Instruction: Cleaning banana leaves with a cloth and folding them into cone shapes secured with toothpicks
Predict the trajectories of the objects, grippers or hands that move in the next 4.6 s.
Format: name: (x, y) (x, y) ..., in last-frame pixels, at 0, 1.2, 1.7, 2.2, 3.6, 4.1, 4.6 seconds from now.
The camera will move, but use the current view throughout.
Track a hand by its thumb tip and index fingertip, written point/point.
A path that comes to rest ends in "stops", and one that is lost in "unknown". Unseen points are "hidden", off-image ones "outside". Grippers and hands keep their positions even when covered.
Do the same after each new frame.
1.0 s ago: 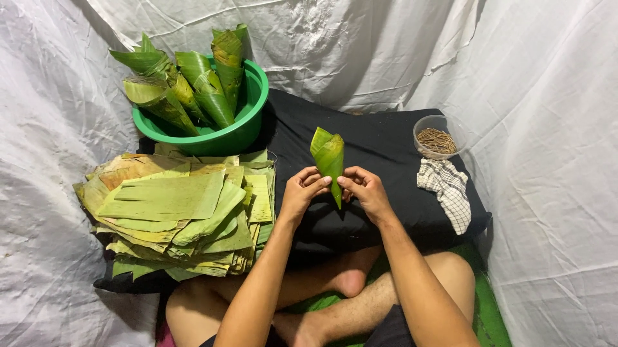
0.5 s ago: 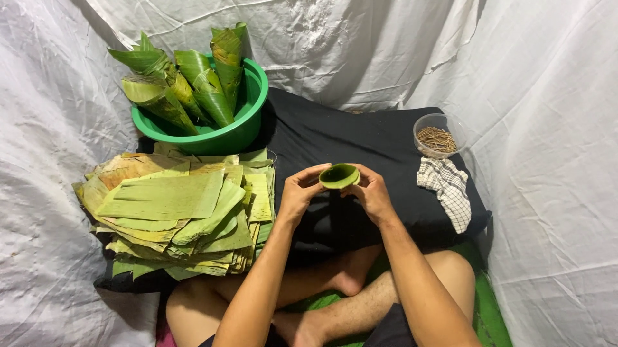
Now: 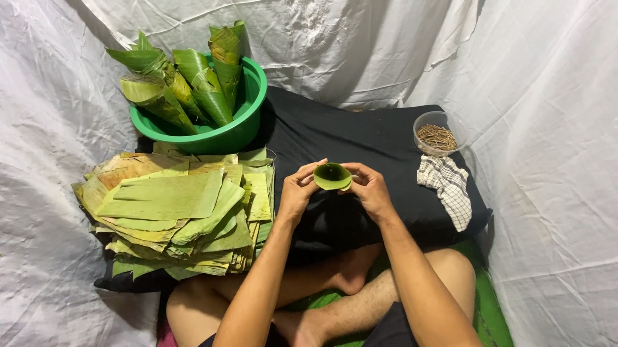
rolled banana leaf cone: (332, 177) (327, 161) (325, 160) (304, 150) (101, 49) (127, 71) (133, 82)
left hand: (329, 179)/(325, 162) (330, 180)/(323, 169) (332, 180)/(324, 168) (318, 175)/(307, 162) (116, 74)/(93, 54) (145, 90)/(124, 78) (138, 93)/(121, 81)
right hand: (337, 181)/(339, 167) (336, 181)/(340, 173) (335, 181)/(338, 173) (316, 175)/(319, 169) (139, 71)/(130, 54) (153, 82)/(156, 76) (159, 86)/(159, 72)

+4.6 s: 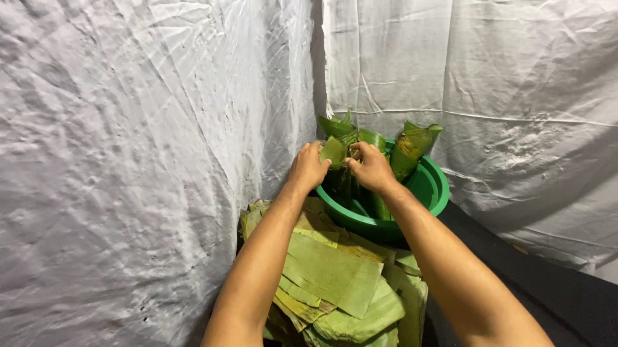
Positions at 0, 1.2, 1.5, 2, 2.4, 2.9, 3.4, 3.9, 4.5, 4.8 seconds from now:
yellow-green leaf strip with brown end: hidden hidden hidden (376, 275) (375, 270) (366, 269) (367, 263) (387, 269) (448, 300) (481, 317)
bunch of pale green banana leaf sheets: (333, 280) (315, 287) (320, 282) (299, 251) (315, 269) (313, 266) (317, 296) (312, 277) stops
left hand: (328, 163)/(318, 147) outside/(347, 300) (334, 329)/(332, 285) (291, 270)/(276, 272) (320, 298)/(301, 281) (314, 298)/(316, 287) outside/(385, 290) (392, 318)/(383, 283) (391, 256)/(369, 245) (420, 276)/(417, 257)
right hand: (347, 162)/(351, 149) (381, 301)/(389, 308) (368, 286)/(360, 277) (390, 298)/(388, 296) (381, 290)/(393, 275) (389, 278)/(389, 263) (383, 287)/(378, 281) (424, 292)/(420, 285) (515, 331)/(509, 322) outside

